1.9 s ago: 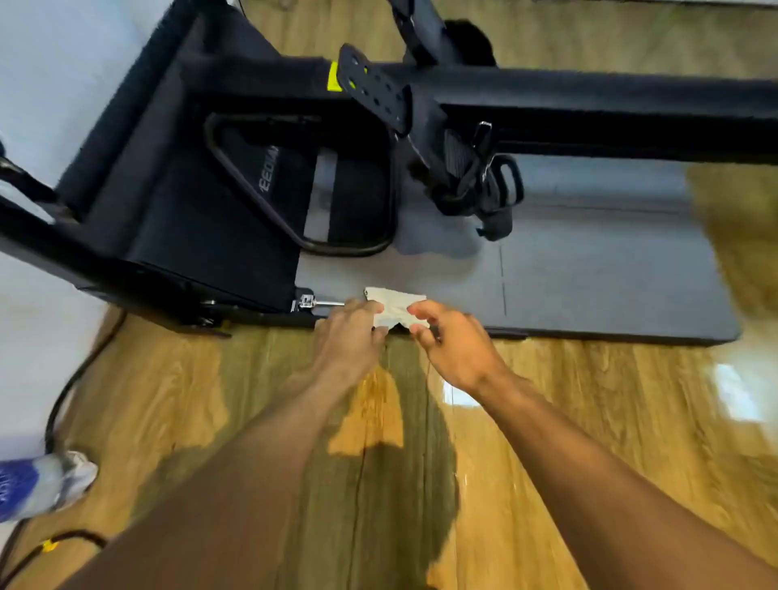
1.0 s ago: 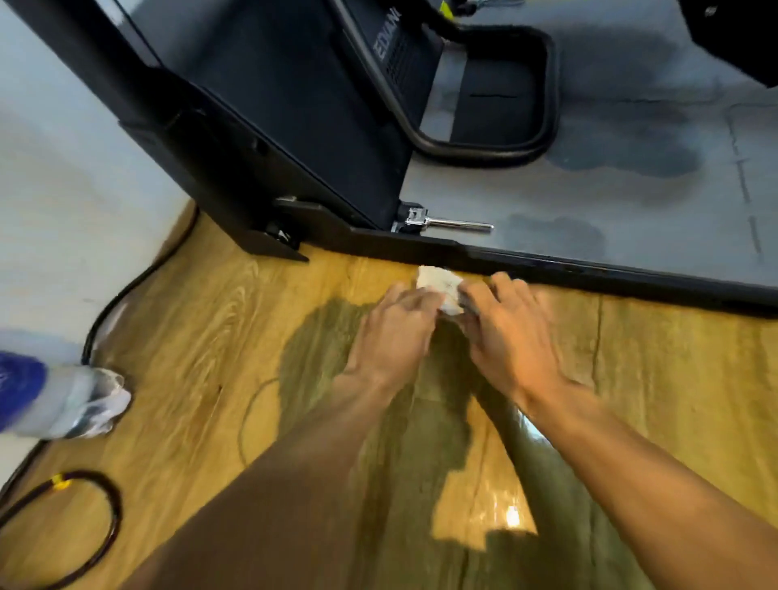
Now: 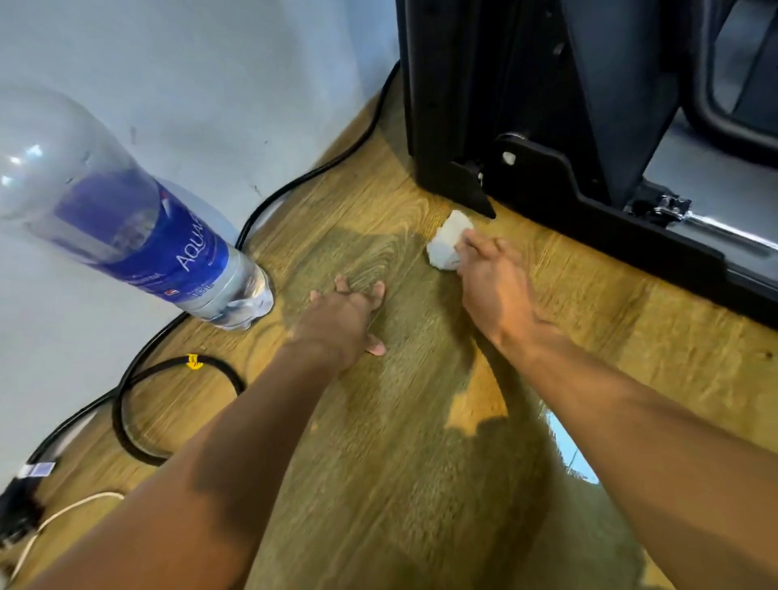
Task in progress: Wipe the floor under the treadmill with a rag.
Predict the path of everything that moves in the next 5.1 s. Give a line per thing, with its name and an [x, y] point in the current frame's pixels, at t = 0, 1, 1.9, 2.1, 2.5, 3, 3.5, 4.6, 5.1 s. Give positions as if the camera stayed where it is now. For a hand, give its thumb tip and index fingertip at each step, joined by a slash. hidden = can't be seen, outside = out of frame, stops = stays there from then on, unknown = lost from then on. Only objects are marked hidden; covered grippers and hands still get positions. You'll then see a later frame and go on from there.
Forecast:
small white rag: [449, 241] [351, 426] [364, 510] [462, 314] [514, 259] [466, 297] [444, 356] [408, 577] [516, 379]
left hand: [379, 346]/[380, 275] [353, 324]/[379, 277] [412, 355]/[381, 278] [409, 357]/[379, 274] [407, 356]/[378, 271] [407, 358]/[377, 273] [406, 358]/[379, 273] [397, 366]/[389, 288] [436, 404]/[443, 311]
right hand: [468, 279]/[450, 252] [405, 420]/[380, 404] [411, 532]/[392, 511] [482, 340]/[473, 315] [548, 289]/[525, 249] [500, 337]/[474, 315] [484, 383]/[461, 353] [470, 563]/[430, 535] [566, 406]/[533, 375]

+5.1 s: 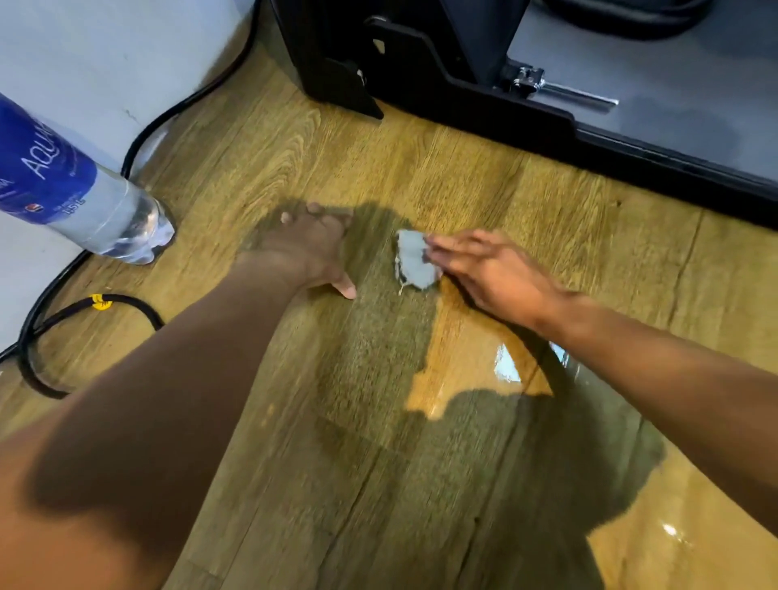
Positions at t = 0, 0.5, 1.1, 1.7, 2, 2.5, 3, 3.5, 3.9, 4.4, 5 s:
small white rag: [416, 259] [478, 157] [387, 321] [411, 298] [375, 433] [404, 396] [465, 247] [521, 183] [529, 181] [491, 251] [427, 486]
left hand: [349, 297]/[347, 215] [348, 297]/[350, 202] [350, 297]/[351, 201] [351, 296]/[351, 200] [348, 295]/[354, 211] [374, 318]/[373, 227] [373, 326]/[397, 219] [374, 326]/[398, 218] [374, 326]/[399, 218] [374, 325]/[398, 218] [420, 337]/[414, 244]
right hand: [460, 274]/[428, 253] [514, 189]/[490, 160] [442, 340]/[403, 315] [475, 341]/[434, 326] [430, 443]/[395, 423] [461, 392]/[421, 368] [509, 265]/[482, 241] [551, 209]/[535, 184] [560, 200]/[544, 179] [541, 282]/[512, 246] [484, 499]/[443, 475]

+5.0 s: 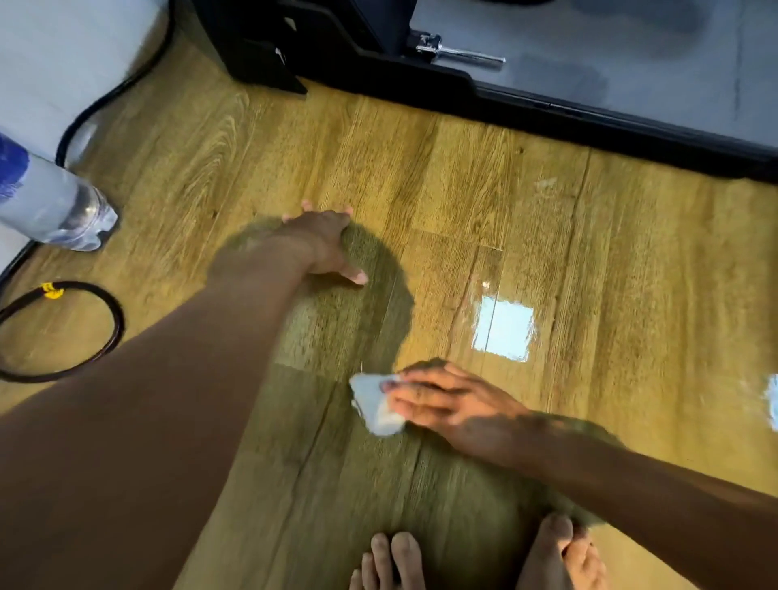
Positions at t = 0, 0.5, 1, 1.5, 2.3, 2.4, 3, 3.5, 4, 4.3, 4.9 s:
small white rag: [377, 403] [424, 429] [448, 282] [468, 187] [438, 275] [456, 243] [482, 281] [462, 364] [479, 412] [500, 292] [499, 278]
left hand: [361, 283]/[348, 203] [399, 301]/[387, 214] [399, 304]/[387, 211] [400, 303]/[404, 196] [398, 304]/[405, 198] [399, 306]/[406, 204] [395, 301]/[412, 215] [406, 315]/[425, 231] [449, 330]/[453, 236] stops
right hand: [425, 405]/[390, 393] [483, 419]/[441, 405] [490, 292]/[457, 276] [510, 185]/[490, 168] [495, 286]/[459, 264] [506, 260]/[472, 236] [533, 315]/[501, 280] [508, 407]/[475, 388] [529, 440]/[498, 414] [556, 325]/[518, 293] [548, 304]/[517, 277]

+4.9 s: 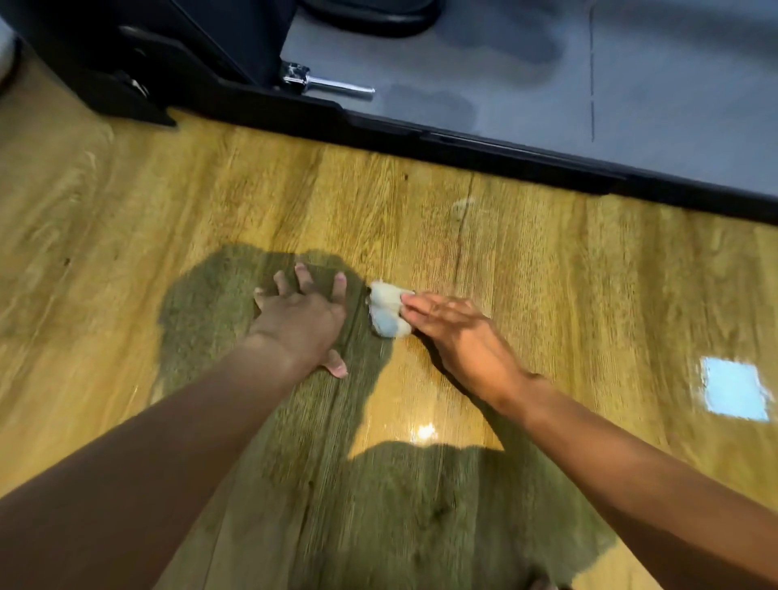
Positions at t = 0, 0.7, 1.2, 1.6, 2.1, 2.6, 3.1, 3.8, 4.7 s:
small white rag: [389, 309] [447, 180] [439, 217] [431, 279] [407, 386] [419, 464] [442, 461] [457, 301] [505, 189]
left hand: [345, 368]/[337, 267] [348, 370]/[338, 267] [347, 372]/[338, 268] [346, 376]/[339, 270] [341, 375]/[337, 270] [340, 374]/[339, 269] [373, 354]/[382, 261] [387, 334]/[404, 243] [385, 335]/[409, 236]
right hand: [441, 332]/[406, 306] [479, 188]/[463, 169] [465, 257]/[445, 237] [474, 322]/[444, 296] [465, 428]/[428, 394] [472, 504]/[436, 482] [493, 489]/[460, 461] [497, 305]/[477, 282] [529, 202]/[518, 187]

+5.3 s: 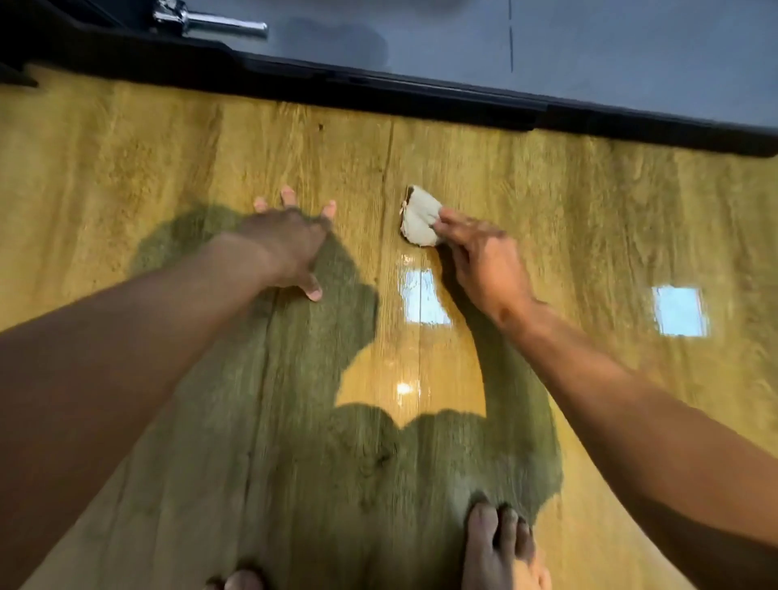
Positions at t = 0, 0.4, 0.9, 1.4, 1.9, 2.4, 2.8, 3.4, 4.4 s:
small white rag: [421, 217] [408, 277] [421, 325] [432, 316] [443, 243] [423, 181] [446, 136] [442, 298] [460, 438]
left hand: [319, 294]/[332, 194] [330, 307]/[335, 200] [364, 323]/[368, 220] [389, 318]/[387, 218] [386, 320]/[385, 218] [385, 319]/[382, 219] [387, 319]/[382, 219] [385, 320]/[383, 220] [376, 305]/[417, 224]
right hand: [457, 242]/[442, 222] [446, 299]/[426, 275] [457, 363]/[438, 341] [477, 334]/[454, 316] [481, 275]/[457, 257] [451, 207]/[432, 189] [477, 152]/[462, 136] [488, 316]/[457, 297] [507, 458]/[479, 434]

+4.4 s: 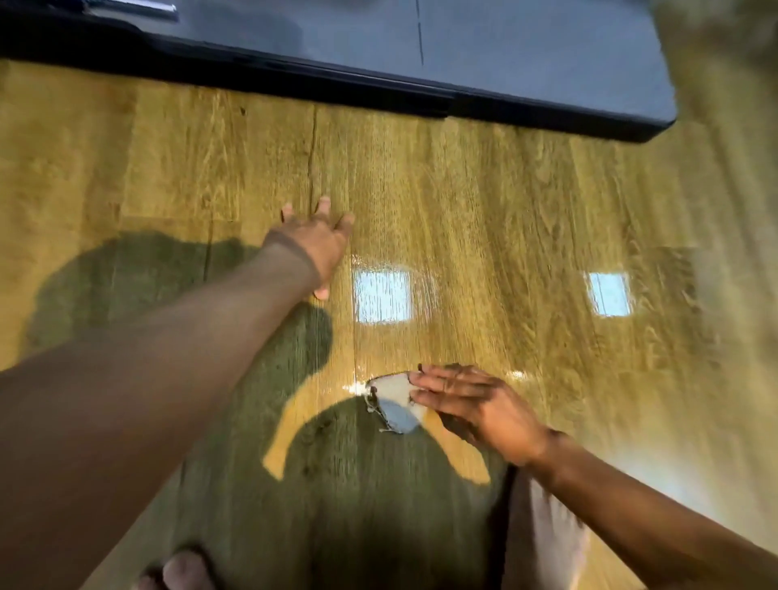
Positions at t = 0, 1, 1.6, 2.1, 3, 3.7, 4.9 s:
small white rag: [396, 400] [420, 263] [418, 130] [436, 163] [449, 309] [481, 365] [470, 183]
left hand: [309, 283]/[344, 204] [382, 288]/[356, 187] [382, 293]/[350, 190] [380, 295]/[351, 191] [380, 294]/[377, 195] [411, 292]/[412, 201] [445, 289]/[416, 193]
right hand: [440, 414]/[412, 393] [456, 262]/[429, 251] [445, 129]/[432, 119] [465, 192]/[450, 177] [488, 337]/[464, 312] [517, 353]/[497, 338] [497, 202]/[482, 188]

